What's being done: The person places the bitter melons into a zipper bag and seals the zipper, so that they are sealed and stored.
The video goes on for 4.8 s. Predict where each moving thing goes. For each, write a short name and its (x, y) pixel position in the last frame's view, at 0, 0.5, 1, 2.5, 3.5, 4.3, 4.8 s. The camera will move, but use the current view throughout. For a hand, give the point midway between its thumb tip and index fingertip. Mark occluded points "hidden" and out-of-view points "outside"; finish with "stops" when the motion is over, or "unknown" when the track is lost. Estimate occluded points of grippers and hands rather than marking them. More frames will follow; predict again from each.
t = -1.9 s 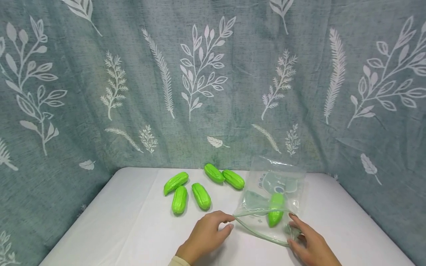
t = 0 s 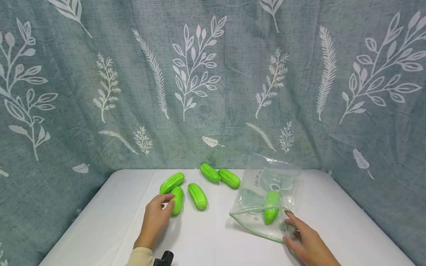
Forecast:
green bitter melon: (176, 201) (176, 200) (176, 200) (179, 199) (183, 199) (193, 200) (196, 201)
left hand: (180, 196) (183, 200) (183, 200) (184, 195) (188, 196) (196, 198) (198, 199)

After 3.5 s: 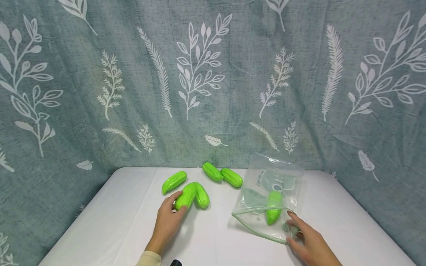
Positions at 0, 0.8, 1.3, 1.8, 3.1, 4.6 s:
green bitter melon: (186, 197) (195, 199) (198, 200) (203, 201) (217, 208) (237, 225)
left hand: (190, 195) (198, 197) (201, 198) (206, 200) (220, 206) (235, 221)

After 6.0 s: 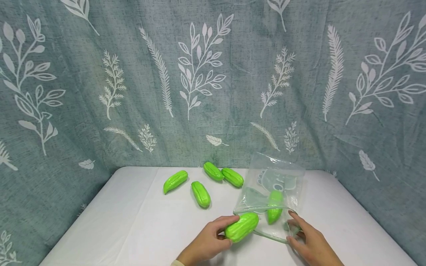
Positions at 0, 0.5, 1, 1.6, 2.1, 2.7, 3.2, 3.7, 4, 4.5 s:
green bitter melon: (242, 227) (244, 226) (251, 226) (256, 225) (259, 225) (260, 225) (261, 224) (262, 222) stops
left hand: (241, 225) (245, 224) (254, 226) (261, 225) (261, 226) (262, 224) (267, 225) (267, 226) (268, 232) (272, 241)

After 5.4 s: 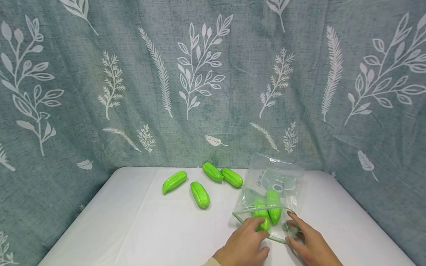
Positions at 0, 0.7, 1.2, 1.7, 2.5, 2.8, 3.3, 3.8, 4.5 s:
green bitter melon: (261, 216) (262, 212) (261, 211) (262, 210) (261, 207) (260, 206) (260, 204) stops
left hand: (271, 237) (271, 235) (272, 235) (274, 236) (272, 236) (275, 239) (273, 238) (274, 235) (261, 227)

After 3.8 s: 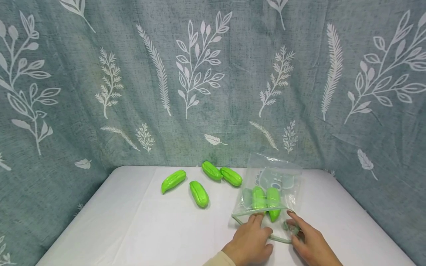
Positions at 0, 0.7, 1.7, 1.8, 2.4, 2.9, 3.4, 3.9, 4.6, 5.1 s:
green bitter melon: (199, 194) (199, 194) (199, 194) (199, 194) (199, 194) (200, 194) (200, 194) (200, 194) (205, 195) (208, 197)
left hand: (274, 234) (260, 226) (213, 196) (212, 195) (208, 194) (212, 193) (212, 193) (209, 193) (211, 195) (213, 198)

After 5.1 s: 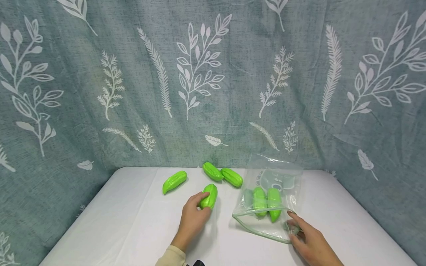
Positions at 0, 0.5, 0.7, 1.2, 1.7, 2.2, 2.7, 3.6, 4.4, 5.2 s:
green bitter melon: (209, 197) (211, 198) (213, 198) (216, 199) (219, 200) (227, 202) (237, 209) (245, 218) (250, 227) (253, 228)
left hand: (214, 198) (215, 197) (217, 197) (221, 198) (224, 199) (228, 200) (235, 205) (243, 214) (251, 224) (260, 231)

